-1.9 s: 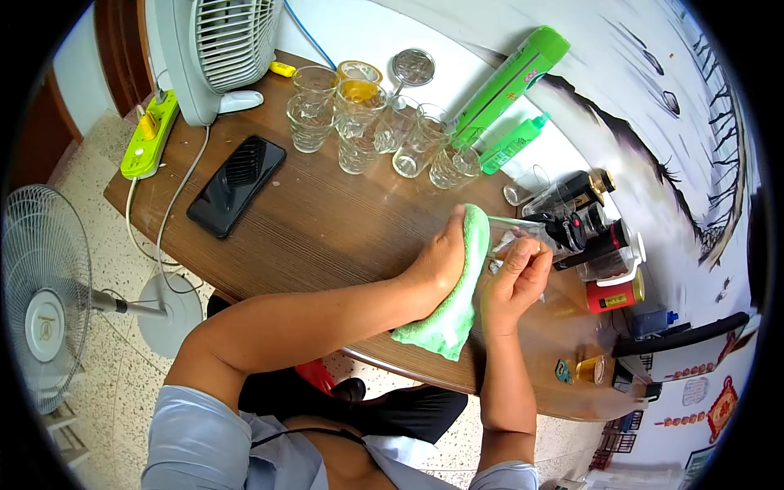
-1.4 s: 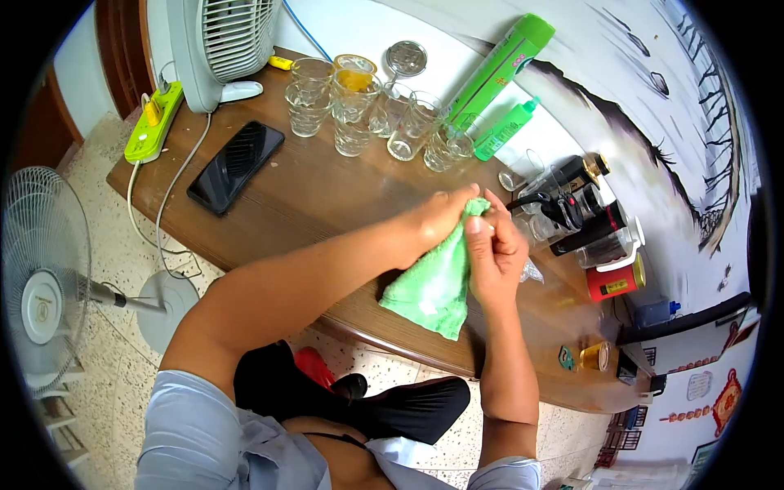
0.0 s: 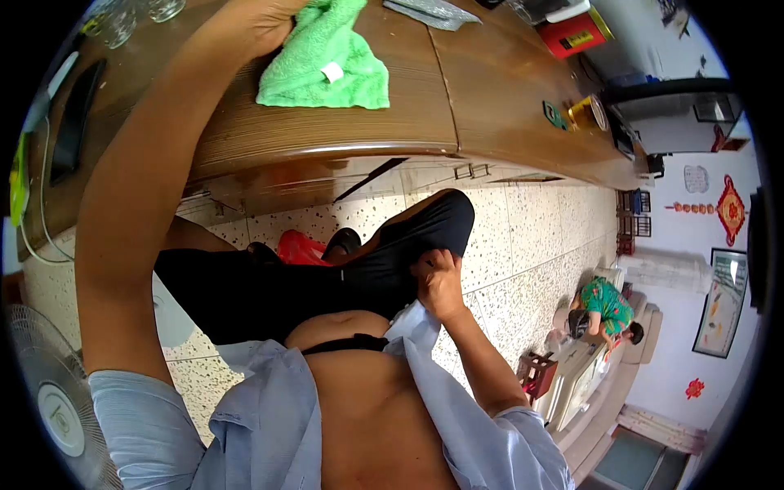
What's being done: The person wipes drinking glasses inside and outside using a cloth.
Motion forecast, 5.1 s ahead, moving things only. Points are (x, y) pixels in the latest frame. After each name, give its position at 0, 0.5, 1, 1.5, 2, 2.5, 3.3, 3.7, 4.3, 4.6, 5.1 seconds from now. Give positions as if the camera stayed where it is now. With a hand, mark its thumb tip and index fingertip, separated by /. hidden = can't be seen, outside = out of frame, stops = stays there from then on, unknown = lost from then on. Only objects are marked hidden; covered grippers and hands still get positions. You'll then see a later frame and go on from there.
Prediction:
green cloth: (323, 64) (322, 57) (325, 50) (321, 34) (310, 40) (317, 21) (288, 26) (307, 39) (296, 48) (287, 52) (312, 36)
tall clear glass with lettering: (347, 6) outside outside outside outside outside outside outside outside stops
right hand: (415, 277)/(415, 264) (405, 331)/(406, 322) (277, 338)/(269, 330) outside outside outside (261, 11)/outside outside unknown

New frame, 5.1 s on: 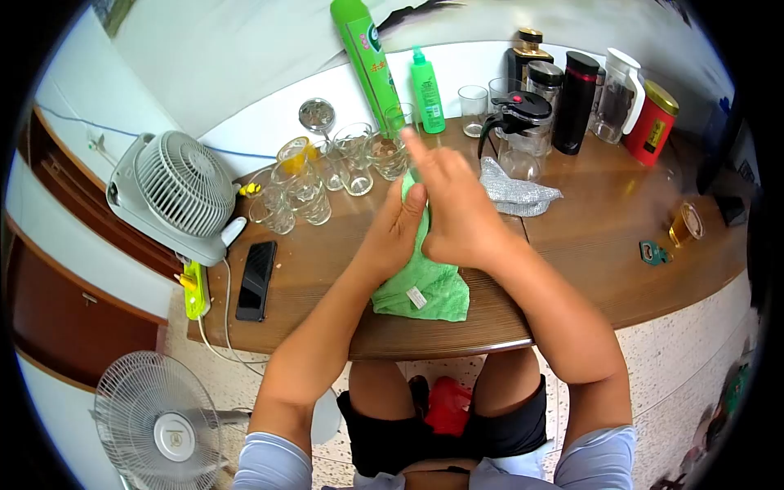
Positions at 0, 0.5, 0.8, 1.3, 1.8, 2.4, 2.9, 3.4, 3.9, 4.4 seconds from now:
green cloth: (419, 279) (412, 279) (421, 280) (415, 277) (401, 270) (417, 283) (398, 281) (419, 290) (424, 279) (389, 282)
tall clear glass with lettering: (424, 208) (411, 201) (411, 201) (410, 202) (399, 211) (412, 217) (388, 218) (405, 199) (422, 179) (385, 228)
left hand: (416, 186)/(433, 171) (376, 160)/(433, 172) (419, 182)/(426, 173) (373, 160)/(433, 171) (364, 161)/(411, 167) (404, 177)/(423, 178) (336, 156)/(408, 170) (395, 175)/(421, 174) (401, 171)/(433, 182) (335, 158)/(398, 160)
right hand: (433, 218)/(412, 133) (412, 221)/(405, 127) (430, 222)/(398, 146) (411, 223)/(400, 127) (407, 240)/(357, 181) (423, 218)/(387, 151) (387, 252)/(391, 165) (418, 228)/(404, 175) (429, 195)/(432, 134) (388, 253)/(370, 166)

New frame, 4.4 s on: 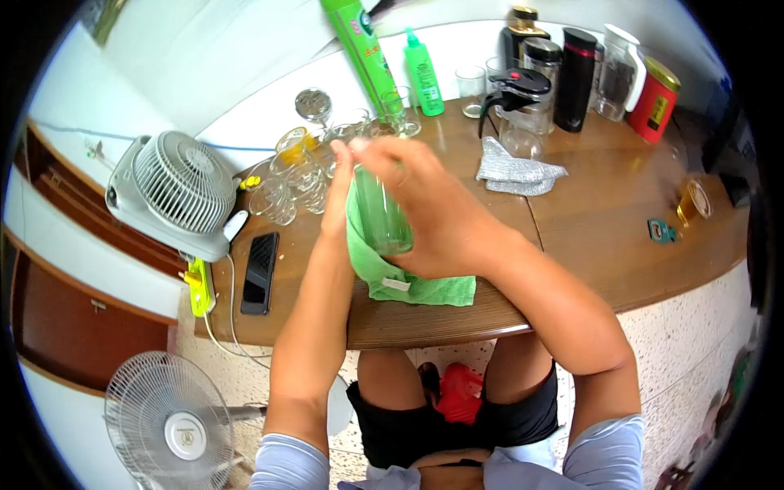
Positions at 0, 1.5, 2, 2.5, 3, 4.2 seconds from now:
green cloth: (392, 267) (411, 261) (404, 246) (404, 254) (411, 250) (420, 257)
tall clear glass with lettering: (385, 211) (397, 189) (420, 167) (406, 192) (423, 170) (414, 173)
left hand: (331, 142)/(396, 142) (358, 151)/(385, 147) (371, 150)/(383, 123) (367, 152)/(406, 143) (395, 154)/(431, 154) (422, 172)/(396, 141)
right hand: (389, 237)/(364, 146) (401, 218)/(367, 149) (414, 191)/(415, 107) (407, 208)/(376, 154) (407, 190)/(400, 124) (420, 191)/(387, 136)

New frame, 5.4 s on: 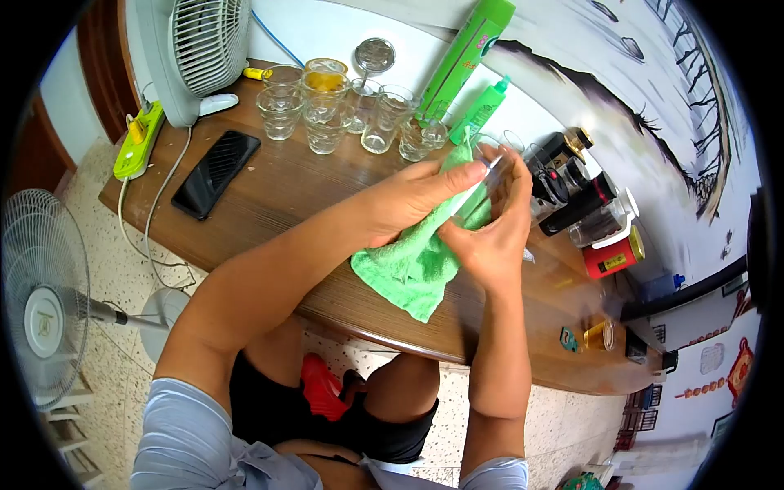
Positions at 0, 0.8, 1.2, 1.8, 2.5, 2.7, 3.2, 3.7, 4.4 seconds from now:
green cloth: (414, 257) (411, 258) (396, 259) (413, 260) (402, 252) (409, 244) (419, 238) (421, 238) (408, 231)
tall clear glass with lettering: (480, 184) (482, 184) (439, 213) (467, 201) (430, 200) (431, 196) (464, 189) (474, 208) (470, 188)
left hand: (478, 165)/(494, 176) (481, 186)/(476, 166) (453, 138)/(451, 133) (483, 197)/(484, 187) (435, 172)/(440, 148) (434, 162)/(429, 135) (442, 147)/(442, 161) (464, 189)/(474, 192) (429, 159)/(430, 162)
right hand: (442, 215)/(502, 146) (459, 202)/(516, 150) (427, 230)/(452, 163) (442, 229)/(473, 170) (399, 236)/(447, 156) (416, 227)/(457, 154) (443, 192)/(449, 173) (483, 178)/(456, 189) (451, 187)/(479, 170)

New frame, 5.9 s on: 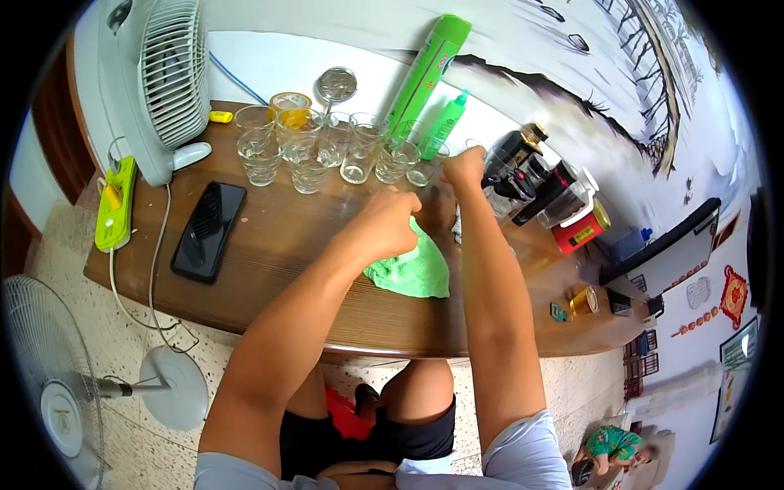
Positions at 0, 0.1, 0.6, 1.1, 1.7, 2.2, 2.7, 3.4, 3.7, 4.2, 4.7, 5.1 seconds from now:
green cloth: (410, 263) (412, 262) (412, 248) (417, 220) (425, 233) (450, 259) (435, 260) (437, 274) (437, 273) (443, 271) (442, 282) (436, 286)
tall clear glass: (470, 154) (466, 154) (494, 159) (463, 200) (469, 206) (477, 228) (479, 229) (474, 232) (477, 235) (479, 243) (479, 253) (475, 263)
left hand: (400, 228)/(414, 209) (394, 227)/(409, 216) (412, 189)/(425, 173) (409, 170)/(412, 135) (447, 195)/(408, 204) (475, 242)/(450, 214) (452, 203)/(447, 216) (449, 227)/(432, 232) (442, 209)/(437, 222) (462, 211)/(454, 208) (461, 196)/(466, 220) (463, 188)/(467, 223)
right hand: (446, 159)/(472, 153) (447, 160)/(470, 157) (493, 164)/(500, 165) (485, 187)/(484, 189) (474, 201)/(470, 205) (480, 200)/(475, 204) (486, 211)/(489, 211) (477, 204)/(475, 208) (480, 208)/(481, 210) (483, 203)/(479, 204) (479, 210)/(476, 225) (474, 218)/(470, 237)

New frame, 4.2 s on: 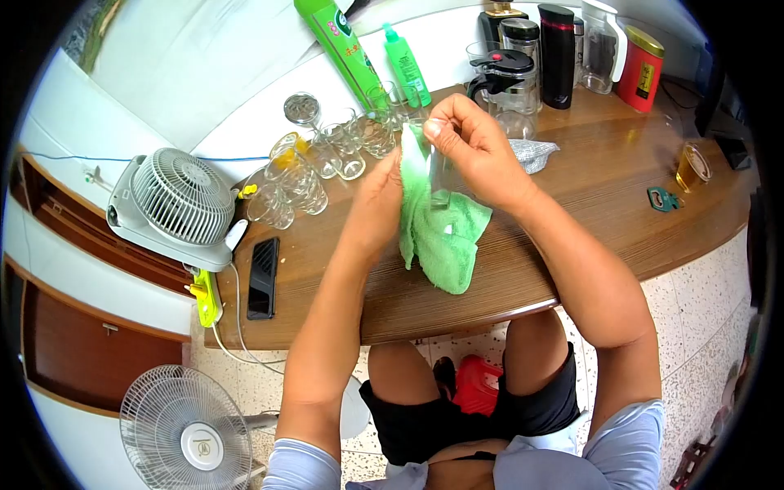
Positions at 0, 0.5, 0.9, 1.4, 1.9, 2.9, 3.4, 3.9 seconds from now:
green cloth: (441, 227) (435, 242) (425, 251) (437, 247) (432, 239) (445, 248) (442, 250) (411, 222)
tall clear glass: (446, 178) (434, 195) (429, 211) (440, 194) (432, 181) (414, 154) (353, 163) (363, 167)
left hand: (409, 155)/(425, 149) (383, 145)/(437, 155) (375, 137)/(438, 159) (402, 154)/(443, 177) (405, 154)/(453, 178) (360, 138)/(423, 142) (303, 141)/(337, 148) (335, 140)/(375, 152)
right hand: (426, 129)/(434, 131) (407, 147)/(430, 160) (403, 160)/(426, 180) (417, 139)/(439, 161) (421, 129)/(440, 151) (396, 156)/(400, 140) (412, 181)/(396, 148) (389, 210)/(374, 193)

